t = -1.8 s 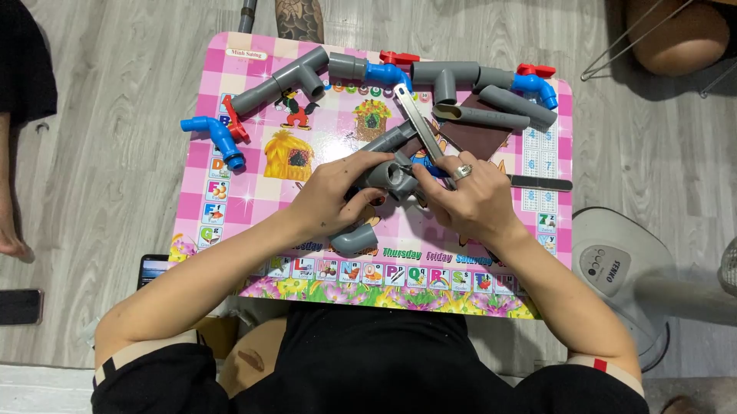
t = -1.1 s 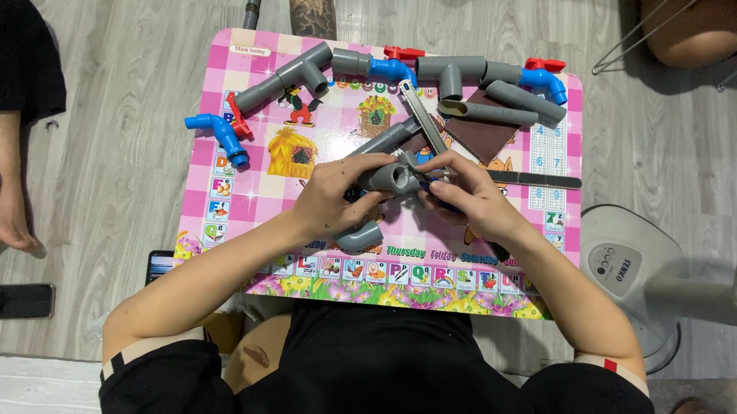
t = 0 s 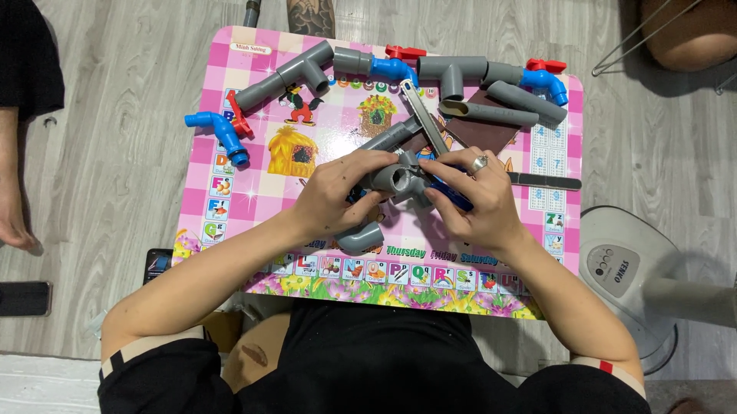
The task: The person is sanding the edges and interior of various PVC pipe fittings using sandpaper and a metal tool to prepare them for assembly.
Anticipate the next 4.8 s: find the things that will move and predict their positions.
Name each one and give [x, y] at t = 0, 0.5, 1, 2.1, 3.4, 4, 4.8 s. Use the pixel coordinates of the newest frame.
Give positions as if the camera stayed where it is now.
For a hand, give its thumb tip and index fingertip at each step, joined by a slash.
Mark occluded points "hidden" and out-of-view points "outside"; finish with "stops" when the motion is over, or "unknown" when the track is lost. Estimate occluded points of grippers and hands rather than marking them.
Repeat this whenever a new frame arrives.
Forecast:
short gray PVC pipe with threaded fitting: [387, 179] [383, 176] [384, 173] [387, 178] [366, 180] [368, 182] [366, 192]
small blue-handled metal tool: [441, 186] [435, 189] [440, 189] [435, 185] [406, 174] [401, 177] [398, 188]
left hand: [388, 190]/[394, 159] [384, 186]/[396, 155] [381, 189]/[392, 146] [387, 184]/[392, 160] [379, 189]/[377, 169] [372, 187]/[375, 169] [372, 195]/[376, 185]
right hand: [424, 185]/[418, 161] [428, 189]/[415, 169] [426, 190]/[416, 163] [423, 189]/[412, 165] [403, 180]/[394, 145] [397, 186]/[385, 147] [395, 192]/[386, 160]

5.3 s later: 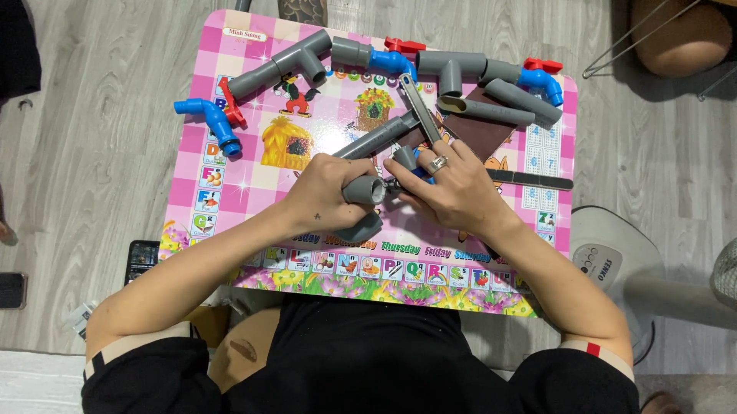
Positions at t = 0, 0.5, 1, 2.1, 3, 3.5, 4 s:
left hand: [372, 200]/[375, 191] [365, 173]/[374, 168] [372, 185]/[371, 181] [364, 207]/[380, 202] [372, 182]/[375, 180] [371, 177]/[375, 173] [371, 174]/[369, 173]

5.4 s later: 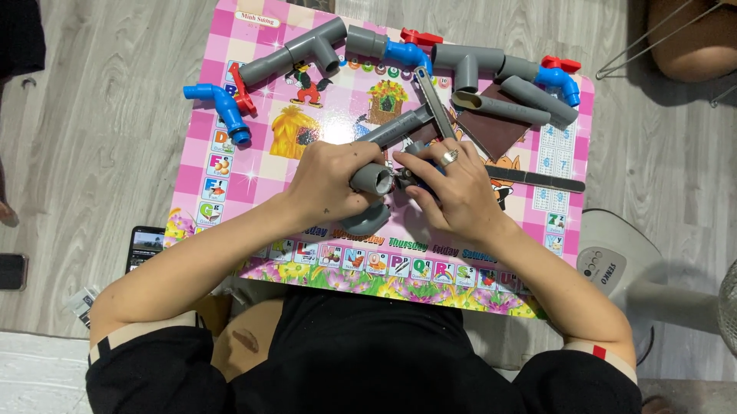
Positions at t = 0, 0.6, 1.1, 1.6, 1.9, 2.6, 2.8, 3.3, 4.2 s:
left hand: [384, 186]/[383, 168] [377, 175]/[381, 162] [382, 189]/[391, 174] [382, 197]/[393, 184] [382, 191]/[391, 177] [377, 175]/[387, 168] [381, 173]/[384, 166] [381, 193]/[382, 186] [382, 178]/[383, 169]

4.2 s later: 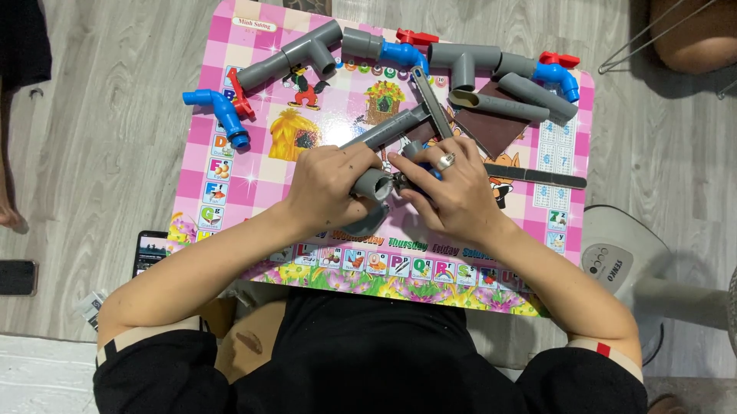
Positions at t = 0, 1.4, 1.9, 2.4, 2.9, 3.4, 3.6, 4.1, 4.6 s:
left hand: [379, 180]/[379, 170] [378, 181]/[379, 166] [373, 202]/[375, 191] [378, 193]/[378, 183] [375, 183]/[375, 173] [375, 175]/[372, 168] [378, 189]/[372, 178] [375, 197]/[377, 184] [372, 211]/[381, 201]

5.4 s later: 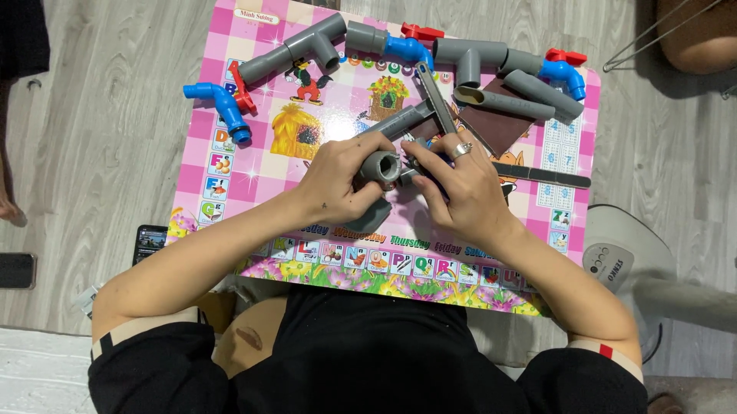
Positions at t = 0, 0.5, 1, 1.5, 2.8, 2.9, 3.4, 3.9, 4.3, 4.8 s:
short gray PVC pipe with threaded fitting: [379, 167] [384, 170] [384, 178] [381, 186] [374, 177] [376, 176] [377, 175] [375, 184] [373, 188] [370, 196]
small blue-handled metal tool: [424, 169] [420, 174] [416, 177] [408, 182] [423, 183] [425, 183] [425, 182] [415, 189] [417, 195] [413, 208]
left hand: [378, 181]/[395, 161] [380, 181]/[396, 156] [383, 183]/[390, 163] [388, 188]/[382, 168] [389, 197]/[401, 185] [386, 196]/[397, 182] [388, 195]/[405, 175] [387, 201]/[396, 181] [378, 204]/[394, 189] [373, 213]/[386, 196]
right hand: [414, 174]/[400, 141] [409, 176]/[401, 144] [406, 178]/[399, 141] [397, 188]/[397, 160] [412, 189]/[404, 157] [415, 184]/[406, 155] [414, 187]/[403, 157] [406, 193]/[406, 165] [411, 201]/[403, 185] [419, 197]/[402, 225]

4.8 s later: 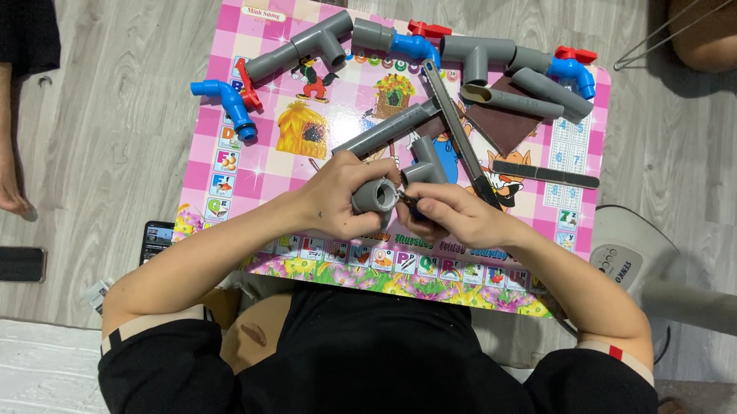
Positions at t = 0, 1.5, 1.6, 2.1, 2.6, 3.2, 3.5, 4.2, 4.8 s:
short gray PVC pipe with threaded fitting: [374, 195] [377, 191] [377, 192] [375, 192] [375, 194] [376, 196] [371, 210] [367, 178] [372, 180]
small blue-handled metal tool: [418, 208] [425, 202] [420, 203] [418, 200] [415, 197] [427, 209] [430, 224] [426, 172] [419, 181]
left hand: [378, 213]/[390, 196] [384, 206]/[394, 195] [382, 207]/[394, 192] [379, 211]/[393, 195] [380, 205]/[393, 185] [379, 212]/[391, 196] [379, 225]/[384, 205] [402, 169]/[406, 159] [404, 177]/[408, 174]
right hand: [424, 197]/[407, 225] [418, 200]/[404, 214] [422, 197]/[406, 221] [405, 206]/[402, 179] [405, 204]/[401, 174] [414, 208]/[399, 204] [433, 209]/[402, 235] [427, 174]/[422, 147] [418, 180]/[413, 157]

